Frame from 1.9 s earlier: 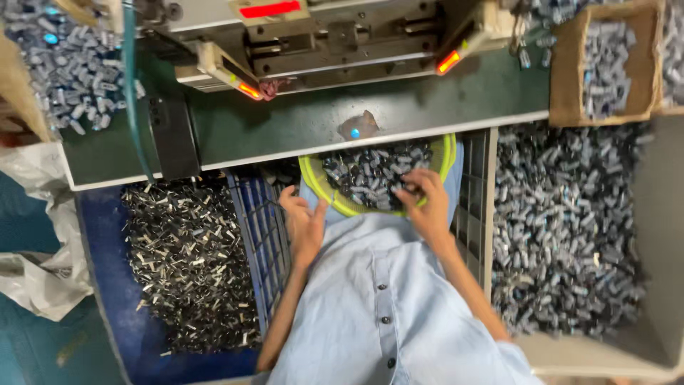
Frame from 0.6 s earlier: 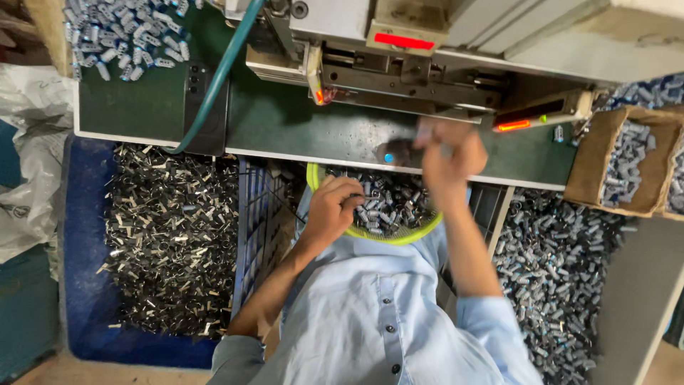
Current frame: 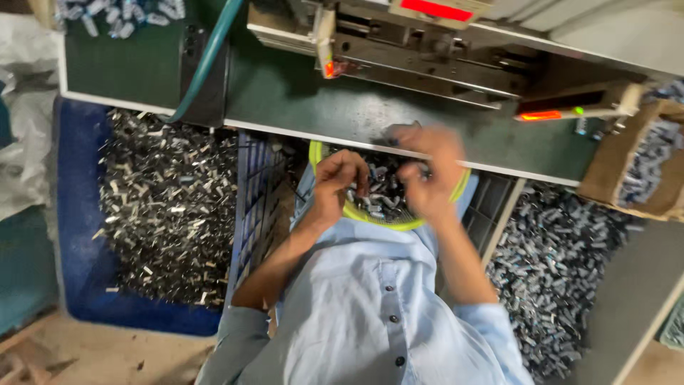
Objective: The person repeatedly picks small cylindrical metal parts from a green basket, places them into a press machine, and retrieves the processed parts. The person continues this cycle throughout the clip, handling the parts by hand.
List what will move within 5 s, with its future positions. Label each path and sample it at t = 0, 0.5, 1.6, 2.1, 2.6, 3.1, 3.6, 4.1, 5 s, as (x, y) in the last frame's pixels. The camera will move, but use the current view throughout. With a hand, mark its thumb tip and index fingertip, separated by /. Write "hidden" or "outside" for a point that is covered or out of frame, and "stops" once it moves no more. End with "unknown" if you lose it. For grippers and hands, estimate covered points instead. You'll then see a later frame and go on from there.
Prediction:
small grey cylindrical part: hidden (396, 183) (423, 185) hidden hidden hidden hidden hidden hidden
small grey cylindrical part: hidden hidden hidden hidden hidden (426, 198) (442, 178) (393, 193) (408, 192)
left hand: (356, 157)/(363, 172) (384, 187)/(384, 180) (275, 209)/(260, 201) (385, 198)/(380, 192) (441, 197)/(424, 190) (414, 200)/(412, 194) (384, 190)/(386, 189) (378, 195)/(375, 193) (384, 202)/(381, 189)
right hand: (407, 158)/(407, 144) (396, 178)/(414, 172) (420, 180)/(422, 165) unknown

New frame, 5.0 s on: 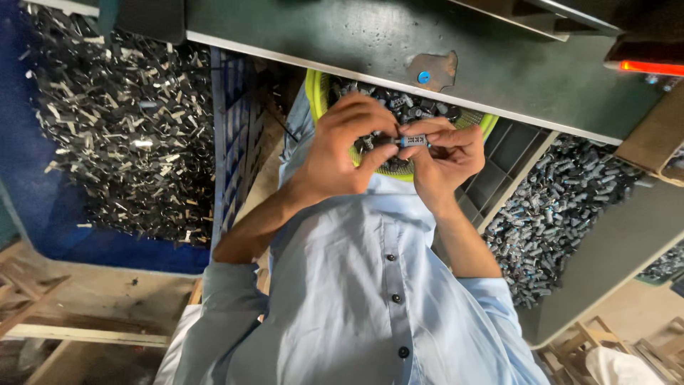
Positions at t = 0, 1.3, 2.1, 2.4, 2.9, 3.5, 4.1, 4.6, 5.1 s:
small grey cylindrical part: hidden hidden (399, 145) (410, 143) (480, 87) hidden hidden hidden hidden
small grey cylindrical part: hidden hidden hidden hidden hidden hidden (410, 134) (422, 126) (435, 109)
left hand: (385, 153)/(383, 137) (373, 144)/(370, 138) (383, 150)/(387, 134) (389, 149)/(399, 143) (379, 132)/(385, 134) (363, 122)/(369, 136) (395, 135)/(391, 127) (319, 178)/(315, 176) (413, 144)/(408, 122)
right hand: (412, 134)/(441, 138) (442, 151)/(443, 148) (390, 138)/(397, 128) (411, 137)/(422, 127) (471, 78)/(508, 76) (475, 60)/(500, 43) (403, 126)/(428, 124) (410, 127)/(431, 111) (437, 112)/(449, 98)

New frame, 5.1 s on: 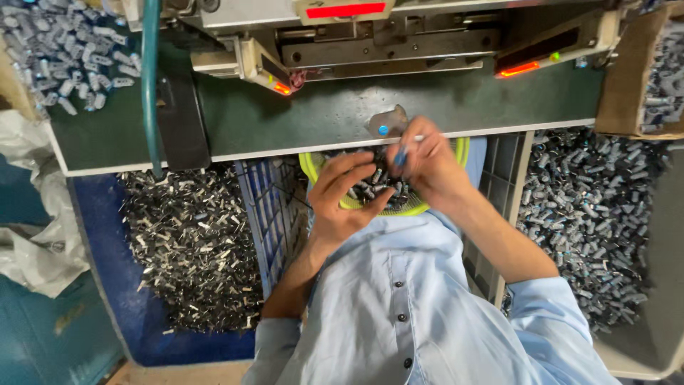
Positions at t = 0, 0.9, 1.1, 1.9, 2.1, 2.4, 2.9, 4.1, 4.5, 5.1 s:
small grey cylindrical part: (403, 154) (402, 177) (412, 117) hidden hidden hidden hidden hidden hidden hidden
small grey cylindrical part: hidden hidden hidden hidden hidden hidden hidden (413, 135) (394, 18) hidden
left hand: (388, 187)/(374, 171) (395, 191)/(402, 164) (387, 199)/(385, 171) (364, 222)/(382, 204) (367, 231)/(381, 211) (380, 225)/(384, 213) (384, 240)/(397, 214) (353, 178)/(353, 176) (335, 183)/(353, 189) (365, 176)/(359, 168)
right hand: (405, 156)/(411, 143) (402, 168)/(396, 165) (411, 116)/(427, 106) (390, 51)/(380, 26) (432, 134)/(432, 135) (409, 167)/(411, 158) (429, 173)/(422, 162) (409, 142)/(427, 130) (417, 24)/(404, 16) (383, 174)/(388, 162)

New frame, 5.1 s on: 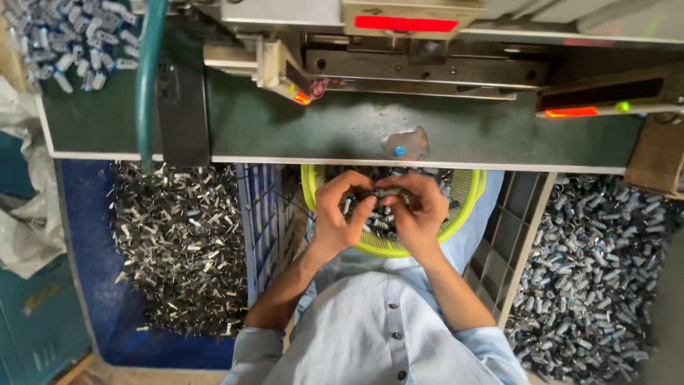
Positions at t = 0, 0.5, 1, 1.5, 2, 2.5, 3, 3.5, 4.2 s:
small grey cylindrical part: (389, 192) (382, 210) (457, 127) hidden hidden hidden hidden hidden hidden
small grey cylindrical part: hidden hidden hidden hidden hidden (396, 201) (426, 182) hidden hidden
left hand: (374, 198)/(369, 189) (349, 245)/(356, 232) (292, 279)/(317, 261) (388, 204)/(379, 192) (374, 213)/(375, 203) (383, 208)/(385, 189) (383, 222)/(381, 213) (373, 210)/(377, 207) (364, 203)/(364, 208)
right hand: (392, 195)/(399, 184) (379, 202)/(395, 192) (445, 126)/(473, 121) (455, 54)/(439, 56) (400, 211)/(401, 195) (405, 208)/(403, 195) (415, 182)/(443, 173) (470, 42)/(475, 31) (384, 204)/(383, 179)

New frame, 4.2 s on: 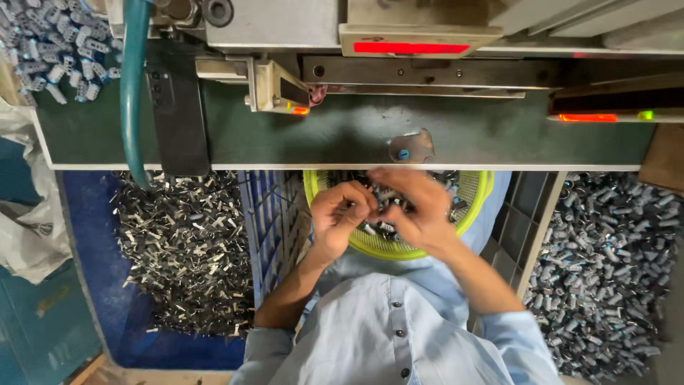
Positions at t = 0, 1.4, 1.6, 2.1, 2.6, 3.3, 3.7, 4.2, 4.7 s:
small grey cylindrical part: hidden hidden hidden hidden (408, 205) (406, 187) (437, 17) (431, 16) hidden
left hand: (368, 209)/(368, 212) (376, 234)/(382, 208) (374, 231)/(379, 215) (372, 208)/(378, 200) (402, 201)/(413, 181) (385, 191)/(382, 185) (354, 180)/(361, 178) (345, 190)/(355, 196) (376, 198)/(373, 195)
right hand: (388, 208)/(387, 183) (460, 76)/(445, 63) (422, 191)/(416, 198) (410, 228)/(405, 209) (411, 206)/(414, 190) (407, 180)/(428, 169) (447, 29)/(443, 7) (384, 194)/(396, 162) (390, 185)/(399, 172)

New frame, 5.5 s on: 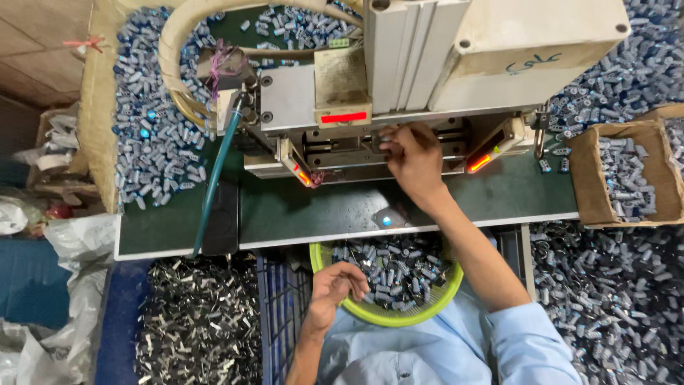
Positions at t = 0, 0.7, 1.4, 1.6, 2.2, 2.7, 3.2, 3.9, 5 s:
small grey cylindrical part: hidden hidden hidden hidden (394, 274) (384, 142) (386, 145) hidden hidden
small grey cylindrical part: hidden hidden hidden hidden hidden hidden (374, 270) (410, 244) hidden
left hand: (347, 284)/(363, 279) (341, 270)/(343, 267) (385, 283)/(382, 279) (401, 285)/(399, 278) (379, 277)/(378, 275) (369, 269)/(375, 268) (366, 272)/(361, 270) (293, 322)/(316, 283) (379, 278)/(376, 274)
right hand: (396, 146)/(388, 136) (418, 275)/(419, 264) (395, 260)/(396, 240) (395, 269)/(391, 236) (392, 276)/(397, 259) (397, 140)/(390, 136) (377, 273)/(375, 261) (405, 244)/(420, 241) (414, 281)/(403, 264)

